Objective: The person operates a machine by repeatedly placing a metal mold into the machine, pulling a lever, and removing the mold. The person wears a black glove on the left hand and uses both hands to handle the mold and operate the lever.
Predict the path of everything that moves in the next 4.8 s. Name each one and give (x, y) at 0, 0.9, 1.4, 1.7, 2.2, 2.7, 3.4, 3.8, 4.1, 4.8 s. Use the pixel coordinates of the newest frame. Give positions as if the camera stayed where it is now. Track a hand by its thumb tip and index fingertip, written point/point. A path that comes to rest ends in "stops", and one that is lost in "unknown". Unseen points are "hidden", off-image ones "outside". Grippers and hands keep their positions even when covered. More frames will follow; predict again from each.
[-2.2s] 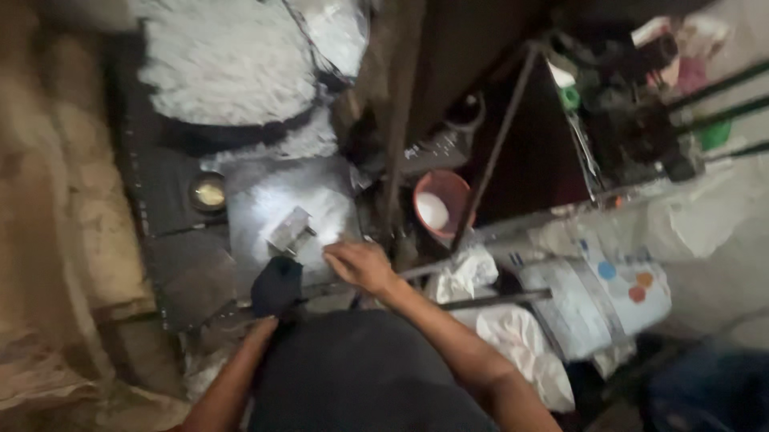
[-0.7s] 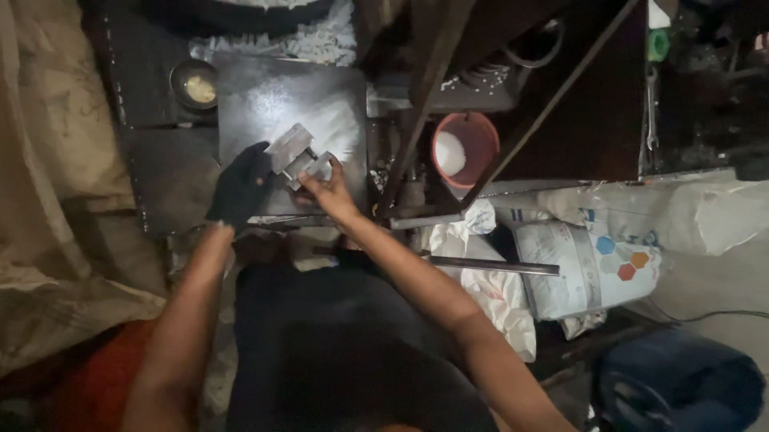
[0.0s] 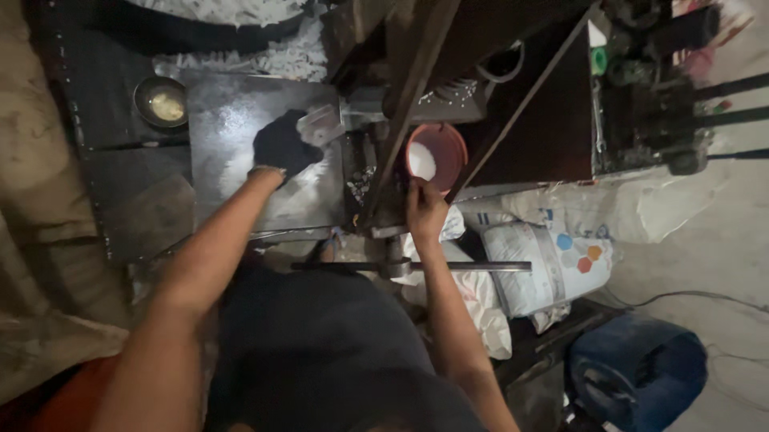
metal mold block with guide pins: (318, 125) hidden hidden (351, 119) stops
steel clamp screw crossbar handle: (408, 266) (408, 266) (408, 266) (393, 275) (367, 267) (388, 271) (404, 267) (410, 269) stops
dark-handled control lever: (743, 156) (743, 156) (743, 156) (743, 156) (743, 156) (743, 156) (743, 156) (743, 156) outside (765, 131)
left hand: (320, 154)/(303, 113) (364, 111)/(357, 91) (314, 141)/(320, 136) (281, 220)/(283, 215) (310, 289)/(297, 275) (329, 285)/(320, 273) (343, 231)/(348, 202) (405, 194)/(407, 183) (398, 196)/(399, 187) (398, 188)/(398, 190)
right hand: (412, 183)/(414, 179) (408, 175)/(410, 182) (428, 221)/(432, 218) (436, 254)/(446, 242) (415, 242)/(405, 239) (518, 226)/(510, 233) (499, 213)/(497, 218) (766, 178)/outside outside outside

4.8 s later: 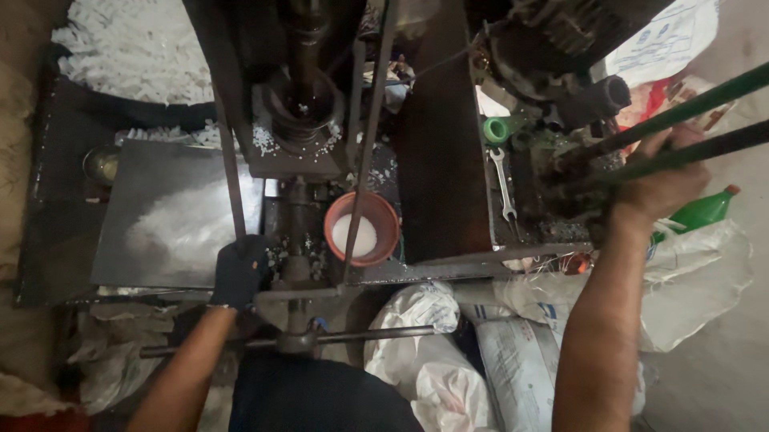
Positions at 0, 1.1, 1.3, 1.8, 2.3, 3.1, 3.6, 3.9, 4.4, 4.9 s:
steel clamp screw crossbar handle: (296, 341) (296, 341) (296, 341) (296, 341) (296, 341) (292, 351) (221, 329) (213, 322) (231, 296) (261, 286)
dark-handled control lever: (658, 180) (662, 186) (668, 193) (671, 211) (673, 249) (649, 205) stops
left hand: (264, 241)/(271, 245) (264, 239)/(271, 252) (263, 242)/(271, 248) (265, 239)/(271, 238) (247, 291)/(241, 270) (204, 355)/(201, 342) (231, 365)/(228, 348) (186, 342)/(192, 331) (143, 288)/(162, 287) (269, 192)/(263, 180)
right hand: (661, 132)/(659, 143) (659, 135)/(662, 126) (659, 138)/(662, 149) (646, 179)/(658, 196) (679, 229)/(672, 239) (441, 309)/(435, 327) (370, 335)/(356, 361) (119, 372)/(114, 365) (164, 300)/(165, 298) (328, 189)/(329, 187)

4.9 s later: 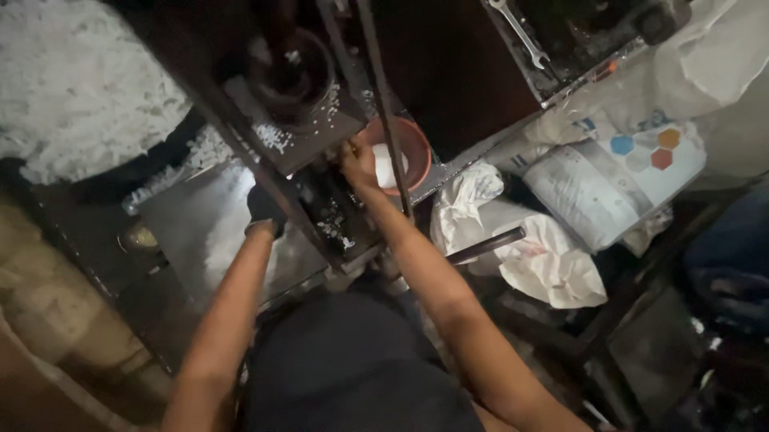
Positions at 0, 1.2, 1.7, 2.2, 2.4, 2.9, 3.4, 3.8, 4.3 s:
metal mold block with guide pins: hidden (233, 248) (222, 248) (218, 245) (216, 248) (218, 252) stops
flat metal mold plate: hidden hidden hidden hidden hidden hidden (242, 266) (256, 270) (270, 221)
left hand: (295, 179)/(280, 171) (246, 266)/(206, 252) (236, 262)/(195, 250) (234, 261)/(191, 248) (232, 263)/(190, 249) (235, 262)/(195, 256) (223, 311)/(221, 303) (249, 325)/(233, 302) (280, 235)/(261, 220)
right hand: (343, 143)/(341, 141) (321, 148)/(325, 144) (377, 143)/(375, 137) (314, 163)/(321, 146) (332, 153)/(338, 147) (353, 168)/(360, 156) (235, 290)/(245, 230) (246, 293)/(254, 234) (339, 234)/(340, 229)

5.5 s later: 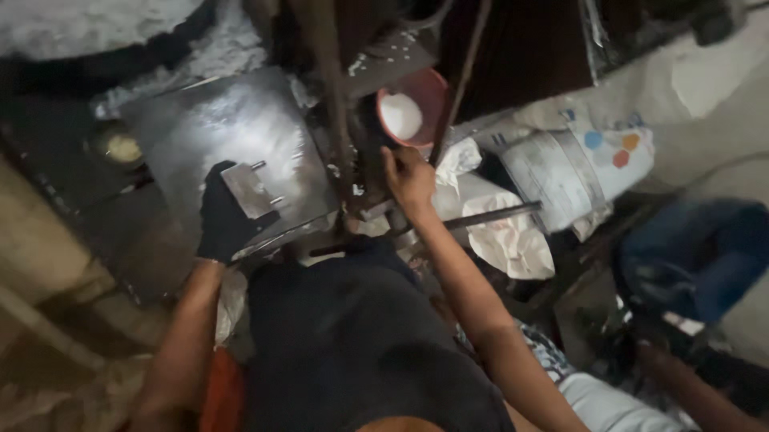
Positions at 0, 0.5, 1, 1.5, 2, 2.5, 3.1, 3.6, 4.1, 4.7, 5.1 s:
metal mold block with guide pins: (249, 190) (253, 197) (303, 177) (294, 183) (244, 186) (249, 187) (245, 187) (235, 179) (227, 186) (221, 190) (241, 180)
white molded plastic piece: hidden hidden hidden hidden hidden (256, 191) (275, 197) (213, 104) outside hidden hidden
left hand: (273, 214)/(234, 167) (261, 174)/(260, 162) (310, 196)/(291, 156) (291, 197)/(283, 154) (255, 202)/(225, 147) (229, 164)/(222, 156) (222, 165)/(222, 163) (234, 217)/(202, 191) (244, 224)/(190, 192) (240, 198)/(213, 189) (273, 210)/(268, 207)
right hand: (386, 152)/(393, 157) (381, 155)/(389, 166) (383, 153)/(389, 158) (378, 153)/(391, 164) (336, 195)/(336, 193) (262, 193)/(264, 203) (297, 200)/(292, 207) (239, 116)/(234, 123) (138, 2)/(141, 7) (232, 176)/(212, 166) (305, 200)/(306, 193)

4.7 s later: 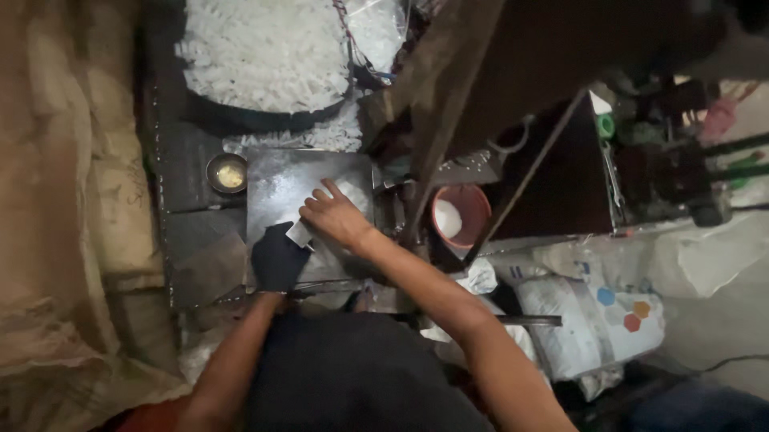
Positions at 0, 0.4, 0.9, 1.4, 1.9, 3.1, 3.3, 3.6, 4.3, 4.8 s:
metal mold block with guide pins: (302, 232) (321, 229) (321, 229) (321, 229) (308, 217) (389, 169) (391, 167) (396, 173) (409, 188) (409, 188)
flat metal mold plate: hidden hidden hidden (357, 238) (324, 237) hidden hidden hidden hidden hidden
steel clamp screw crossbar handle: (421, 320) (421, 320) (421, 320) (421, 320) (421, 320) (421, 320) (421, 320) (421, 320) (406, 327) (404, 315)
left hand: (311, 243)/(294, 229) (325, 262)/(320, 259) (398, 196)/(391, 184) (357, 255)/(346, 239) (295, 233)/(290, 217) (395, 186)/(380, 165) (399, 182)/(390, 166) (405, 180)/(397, 166) (327, 285)/(327, 279) (341, 333)/(332, 320)
right hand: (315, 224)/(304, 211) (370, 260)/(372, 255) (445, 245)/(447, 245) (398, 271)/(396, 257) (329, 230)/(339, 218) (439, 239)/(442, 240) (439, 241)/(441, 243) (438, 237)/(439, 239) (452, 312)/(457, 301) (464, 303)/(448, 299)

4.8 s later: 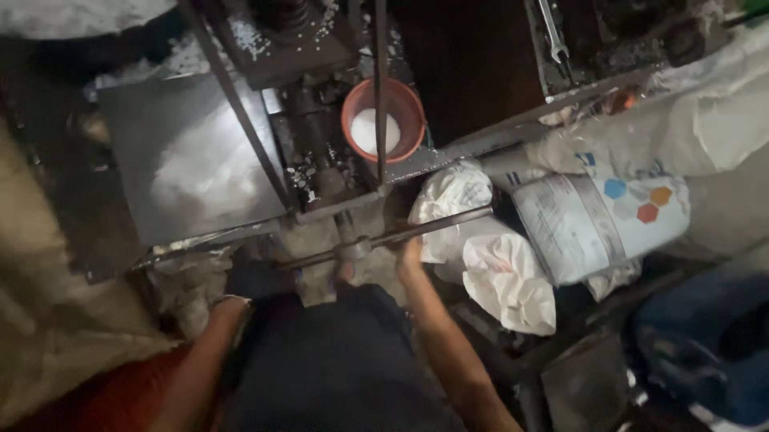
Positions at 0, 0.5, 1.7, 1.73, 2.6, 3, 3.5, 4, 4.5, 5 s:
left hand: (277, 278)/(270, 267) (281, 264)/(272, 258) (299, 159)/(305, 159) (299, 158)/(303, 156) (300, 156)/(308, 170) (298, 157)/(303, 155) (298, 156)/(306, 162) (298, 153)/(305, 162) (300, 161)/(302, 154) (303, 167)/(296, 156)
right hand: (411, 224)/(397, 223) (485, 184)/(483, 206) outside outside outside outside outside outside outside outside

